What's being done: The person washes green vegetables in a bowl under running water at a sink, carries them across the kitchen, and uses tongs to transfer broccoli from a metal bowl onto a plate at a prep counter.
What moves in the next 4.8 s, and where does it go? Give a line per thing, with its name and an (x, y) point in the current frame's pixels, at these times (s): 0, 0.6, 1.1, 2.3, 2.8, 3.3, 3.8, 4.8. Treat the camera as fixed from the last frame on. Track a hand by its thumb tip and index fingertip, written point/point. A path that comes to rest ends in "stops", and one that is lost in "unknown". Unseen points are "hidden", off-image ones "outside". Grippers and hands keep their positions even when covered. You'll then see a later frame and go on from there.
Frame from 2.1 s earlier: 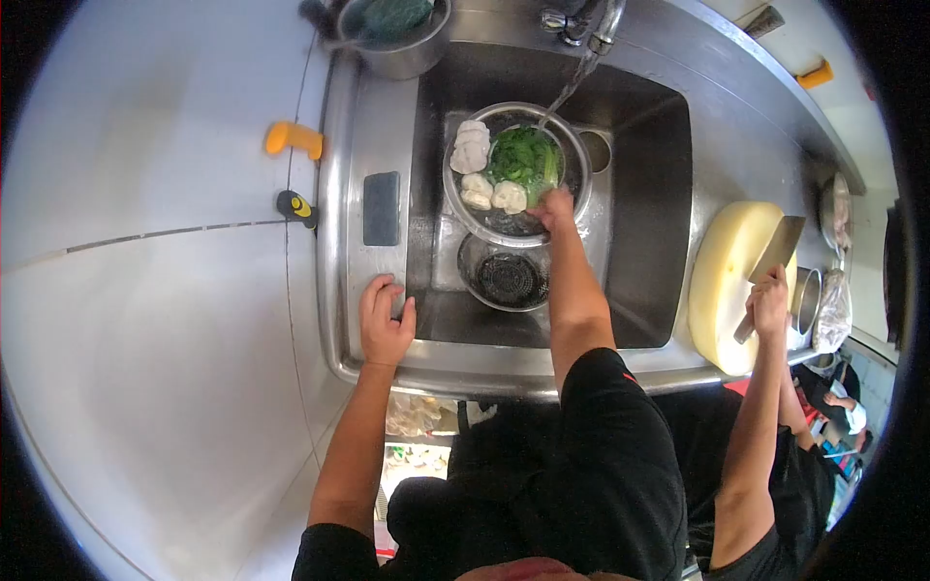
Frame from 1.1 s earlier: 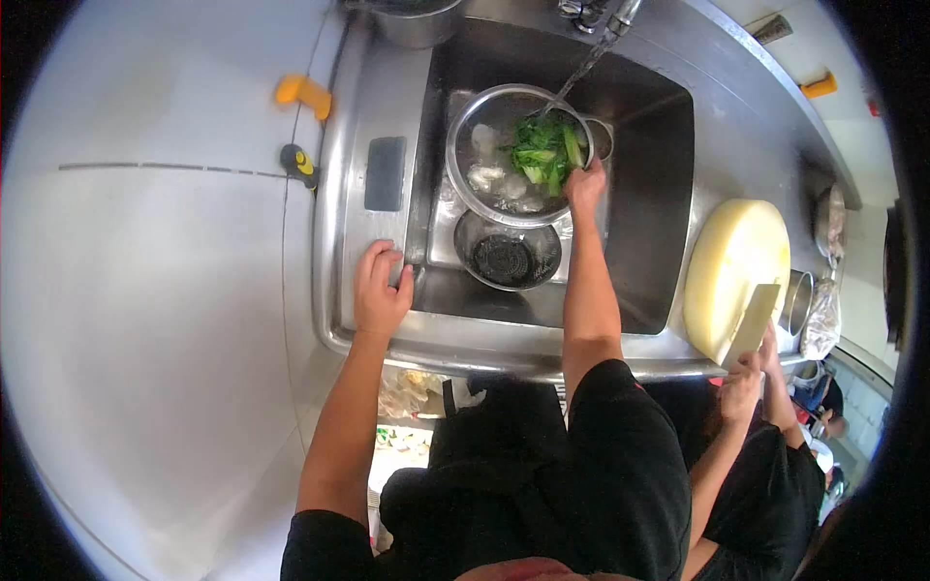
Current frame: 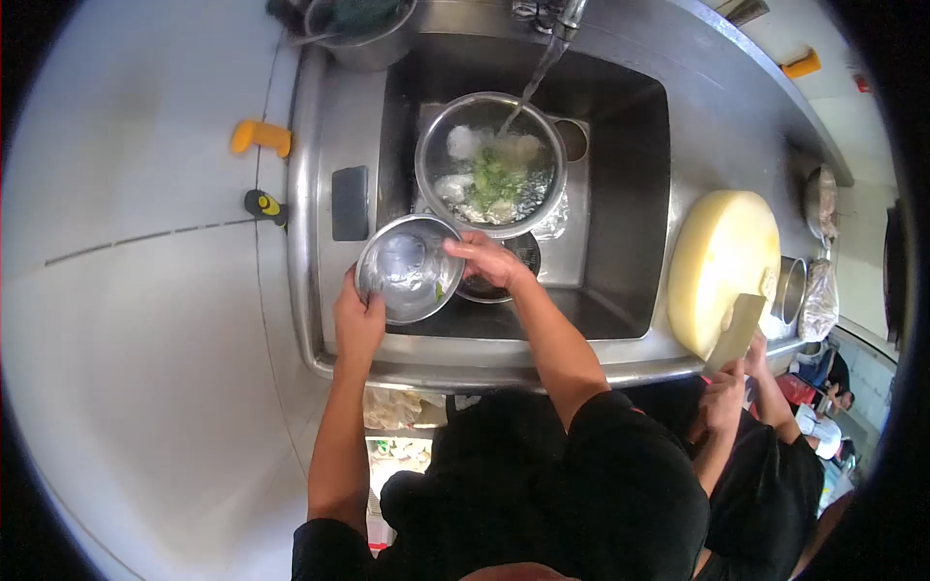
small steel bowl: (410, 269) (377, 297) (379, 299) (370, 294) (371, 286) stops
large steel basin: (490, 164) (503, 175) (544, 210) stops
bunch of green bok choy: (497, 180) (506, 194) (543, 223) (540, 215) (539, 223) (539, 225) (534, 227) (523, 232)
left hand: (372, 293)/(361, 265) (344, 305)/(330, 296) (346, 303)/(332, 295) (344, 296)/(318, 281) (343, 293)/(323, 280) (345, 292)/(327, 278) (348, 297)/(330, 282) (346, 293)/(334, 281)
right hand: (446, 246)/(438, 229) (524, 252)/(524, 231) (565, 280)/(571, 263) (532, 239)/(535, 224) (548, 235)/(555, 220) (546, 228)/(560, 211) (533, 236)/(536, 227) (538, 241)/(548, 226)

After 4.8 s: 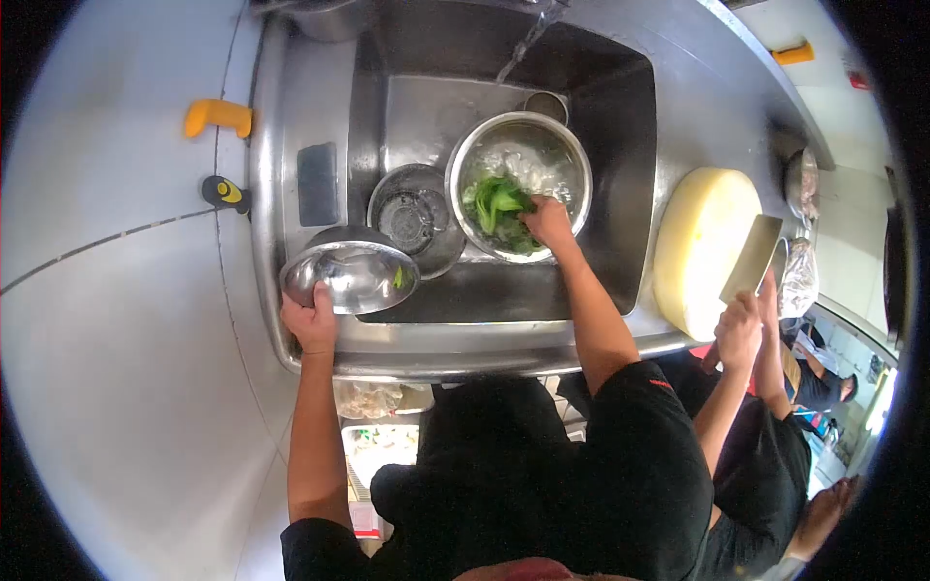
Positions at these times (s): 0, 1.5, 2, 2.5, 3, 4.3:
small steel bowl: (350, 272) (372, 252) (424, 206) (435, 214) (449, 211) (417, 252)
bunch of green bok choy: (503, 208) (506, 193) (501, 209) (542, 195) (484, 199) (421, 248)
left hand: (318, 282)/(305, 270) (335, 288)/(315, 252) (398, 242)/(422, 200) (402, 231)/(395, 193) (430, 226)/(431, 195) (388, 280)/(382, 252)
right hand: (519, 217)/(528, 201) (505, 203)/(508, 178) (509, 205)/(511, 187) (545, 193)/(551, 177) (475, 221)/(481, 193) (467, 198)/(474, 200)

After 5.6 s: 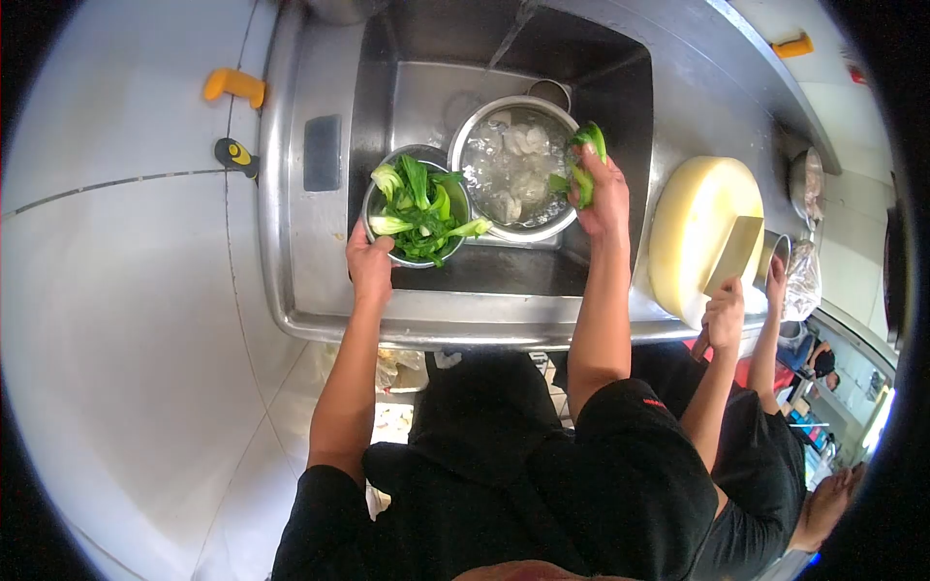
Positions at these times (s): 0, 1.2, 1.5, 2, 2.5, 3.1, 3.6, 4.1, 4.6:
small steel bowl: (417, 214) (400, 243) (394, 256) (395, 235) (427, 305) (457, 424) (489, 478) (546, 476) (607, 490)
large steel basin: (519, 168) (519, 168) (522, 167) (492, 128) (478, 128) (478, 128) (478, 128) (478, 128) hidden
bunch of green bok choy: (420, 212) (403, 238) (397, 252) (396, 231) (414, 309) (453, 438) (488, 478) (543, 476) (606, 490)
left hand: (390, 240)/(381, 208) (369, 273)/(360, 244) (366, 288)/(357, 259) (369, 272)/(357, 237) (401, 335)/(385, 297) (430, 440)/(419, 428) (461, 494)/(460, 488) (517, 486)/(524, 474) (592, 495)/(604, 487)
right hand: (588, 147)/(578, 151) (499, 182)/(519, 169) (560, 201)/(584, 204) (530, 177)/(537, 170) (417, 304)/(406, 270) (466, 463)/(452, 442) (523, 507)/(533, 469) (516, 499)/(515, 483) (570, 518)/(571, 509)

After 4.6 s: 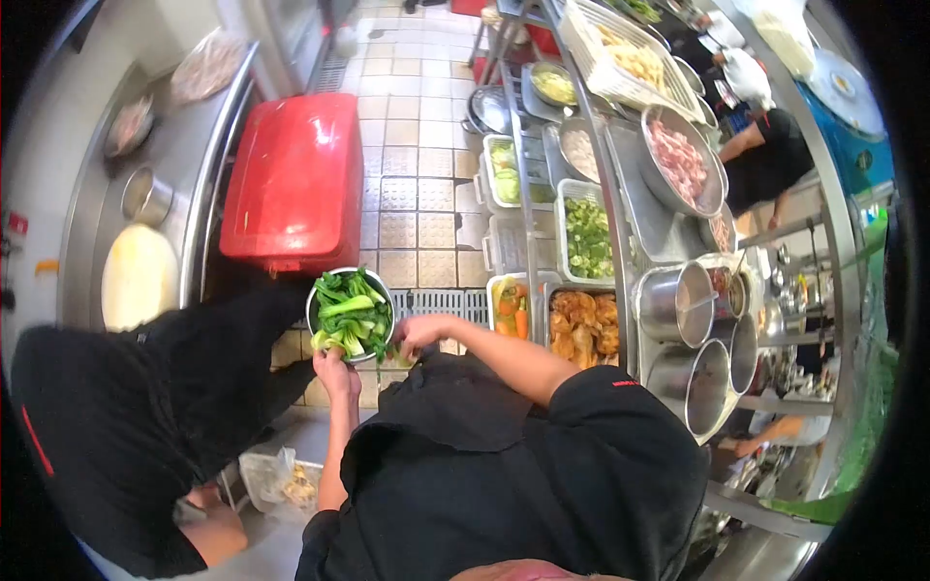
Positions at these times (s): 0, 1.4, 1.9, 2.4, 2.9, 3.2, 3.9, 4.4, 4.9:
small steel bowl: (350, 314) (421, 46) (393, 3) outside outside outside outside outside outside
bunch of green bok choy: (350, 315) (418, 33) outside outside outside outside outside outside outside
left hand: (340, 348)/(328, 332) (399, 55)/(399, 50) (382, 10)/(380, 4) outside outside outside outside outside outside
right hand: (405, 361)/(394, 358) (420, 16)/(420, 9) outside outside outside outside outside outside outside

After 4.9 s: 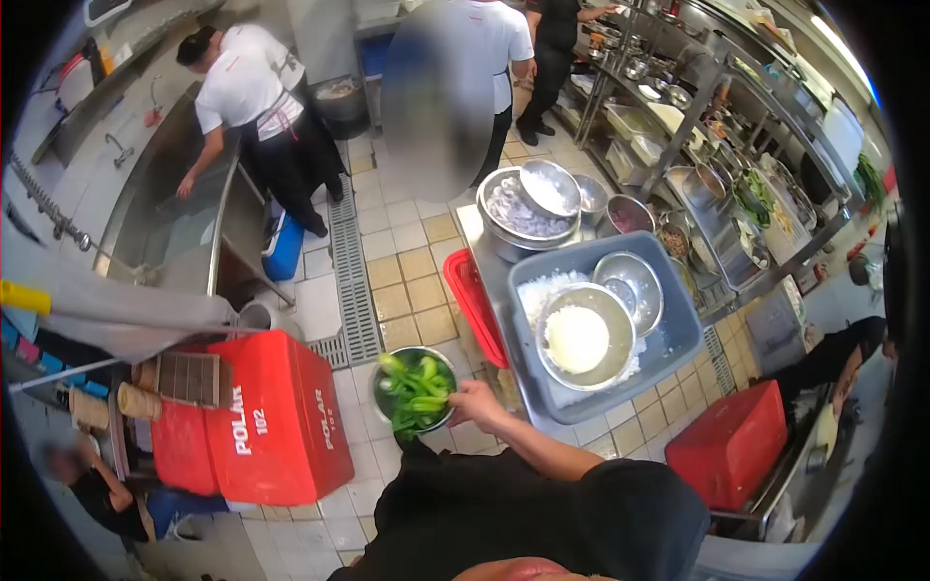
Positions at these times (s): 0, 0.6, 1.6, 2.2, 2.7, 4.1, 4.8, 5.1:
small steel bowl: (414, 389) (365, 242) (324, 148) (219, 164) (205, 212) (194, 200) (202, 204) (212, 216)
bunch of green bok choy: (414, 391) (365, 243) (324, 148) (219, 164) (203, 207) (195, 193) (201, 200) (205, 208)
left hand: (364, 495)/(360, 492) (291, 311)/(290, 302) (254, 221)/(252, 220) (214, 217)/(210, 222) (212, 200)/(196, 209) (187, 186)/(181, 188) (210, 200)/(213, 205) (208, 200)/(193, 213)
right hand: (448, 400)/(444, 398) (388, 255)/(387, 254) (340, 145)/(337, 146) (233, 152)/(231, 157) (213, 199)/(214, 202) (204, 187)/(204, 192) (216, 190)/(213, 194) (222, 199)/(220, 205)

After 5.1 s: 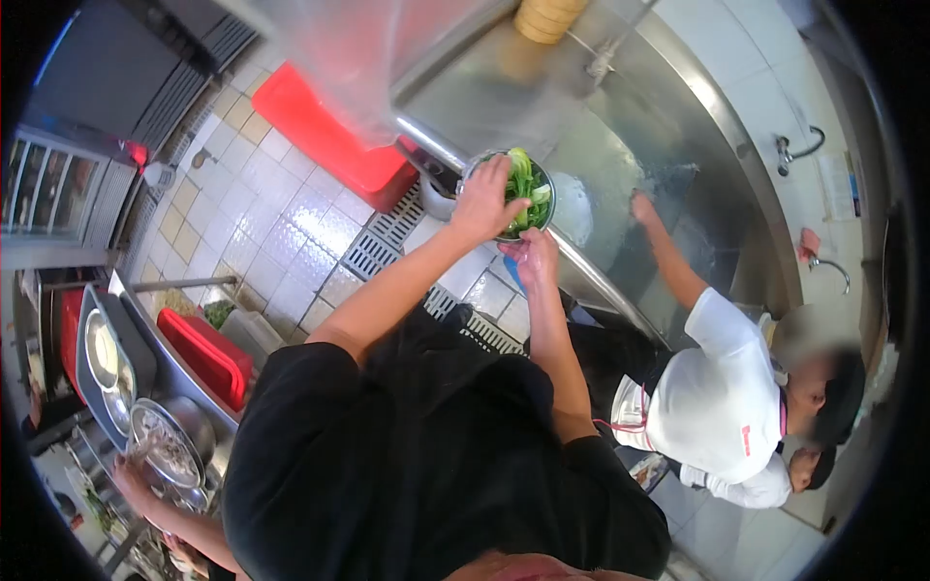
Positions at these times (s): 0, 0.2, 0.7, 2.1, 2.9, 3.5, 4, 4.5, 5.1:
small steel bowl: (509, 195) (486, 205) (454, 224) (441, 186) (593, 491) outside outside outside outside
bunch of green bok choy: (522, 190) (495, 199) (466, 217) (433, 179) (597, 486) outside outside outside outside
left hand: (525, 201)/(511, 157) (512, 225)/(502, 171) (482, 236)/(464, 192) (438, 200)/(427, 169) (579, 486)/(605, 467) outside outside outside outside
right hand: (524, 231)/(522, 222) (505, 240)/(504, 229) (474, 245)/(477, 241) (440, 209)/(444, 210) (574, 507)/(573, 504) outside outside outside outside

